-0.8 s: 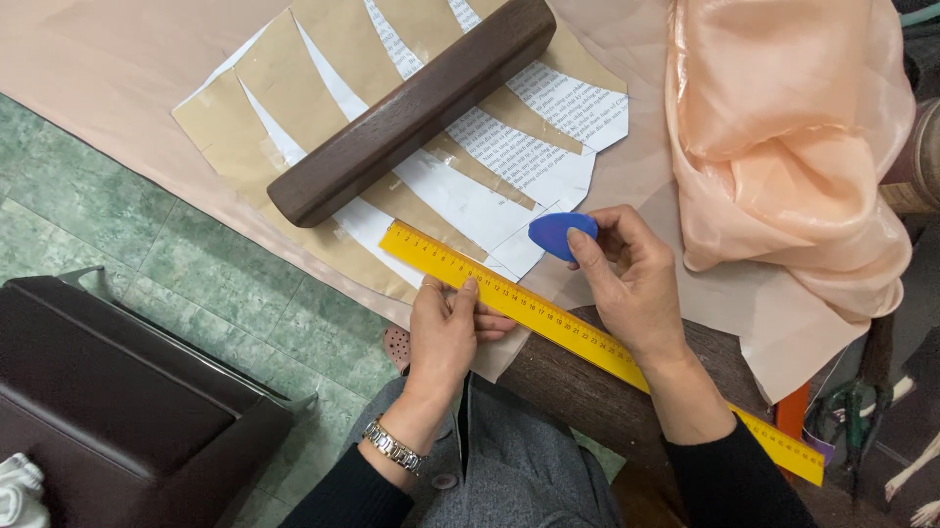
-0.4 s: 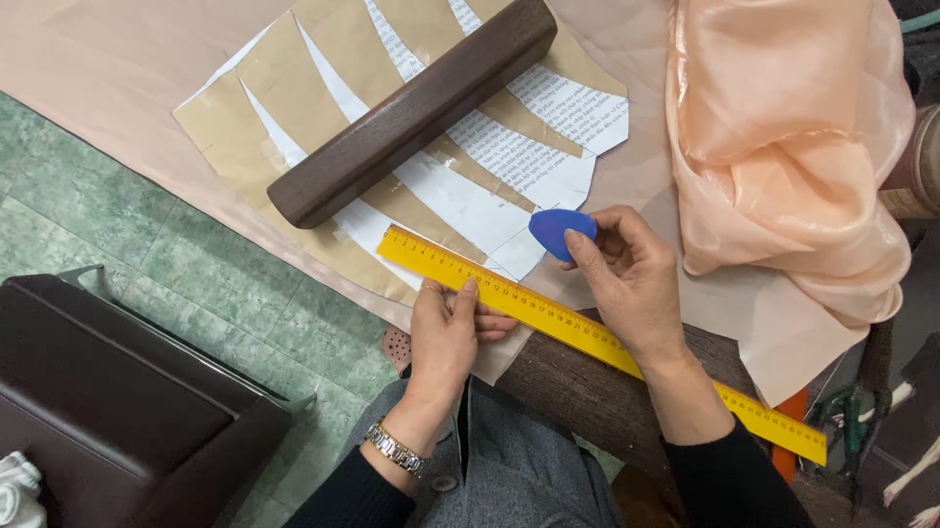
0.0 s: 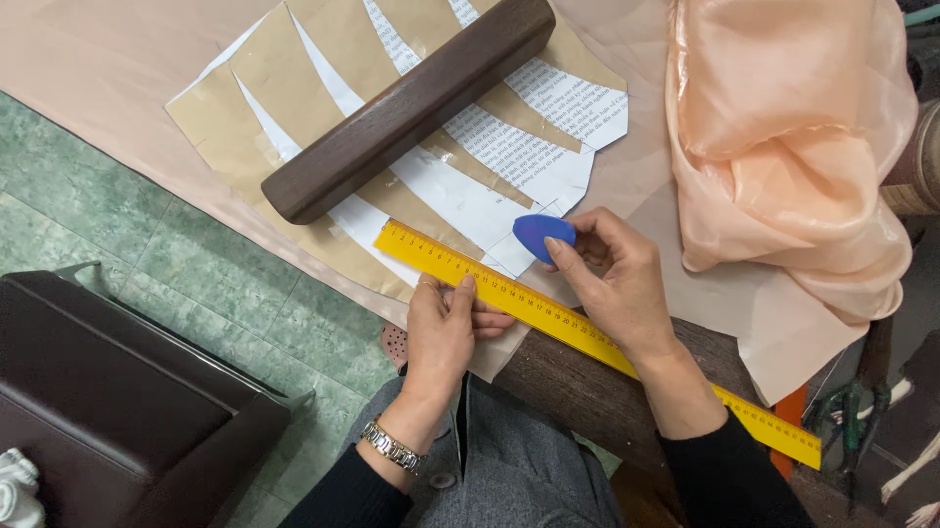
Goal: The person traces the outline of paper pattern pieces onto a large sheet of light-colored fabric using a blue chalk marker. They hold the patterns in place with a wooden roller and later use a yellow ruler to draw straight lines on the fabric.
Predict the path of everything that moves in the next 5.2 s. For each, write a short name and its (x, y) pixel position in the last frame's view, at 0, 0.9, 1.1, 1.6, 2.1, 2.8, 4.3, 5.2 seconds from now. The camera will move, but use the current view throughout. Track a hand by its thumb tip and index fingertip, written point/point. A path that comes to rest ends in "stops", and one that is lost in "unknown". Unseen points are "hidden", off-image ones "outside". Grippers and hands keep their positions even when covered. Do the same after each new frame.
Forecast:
yellow ruler: (596, 342) (597, 343) (597, 338) (596, 337) (597, 336) (602, 332) (638, 281) (636, 278)
blue tailor's chalk: (543, 236) (537, 235) (536, 236) (530, 242) (502, 258) (602, 255) (580, 181) (554, 202)
left hand: (468, 277)/(471, 281) (470, 279)/(471, 283) (469, 277)/(471, 281) (469, 280)/(471, 281) (468, 278)/(470, 281) (478, 277)/(477, 277) (523, 221)/(520, 222) (521, 219)/(516, 222)
right hand: (548, 244)/(552, 240) (544, 239)/(552, 237) (543, 240)/(552, 236) (539, 249)/(545, 241) (507, 263)/(508, 258) (609, 265)/(617, 257) (587, 186)/(593, 183) (564, 205)/(568, 199)

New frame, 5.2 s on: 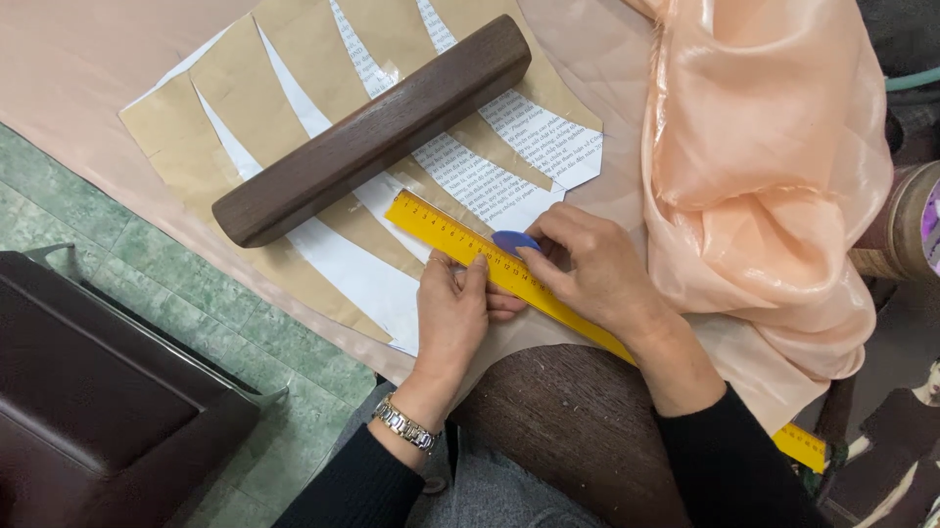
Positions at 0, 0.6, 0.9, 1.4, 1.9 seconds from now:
yellow ruler: (595, 329) (606, 336) (659, 304) (679, 278) (682, 270)
blue tailor's chalk: (515, 245) (631, 214) (653, 159) (616, 157) (599, 162)
left hand: (482, 259)/(479, 258) (488, 263)/(489, 261) (531, 225)/(534, 226) (545, 208)/(547, 214) (546, 205)/(549, 212)
right hand: (526, 249)/(530, 244) (641, 225)/(650, 214) (658, 167)/(672, 157) (624, 163)/(629, 156) (609, 169)/(610, 165)

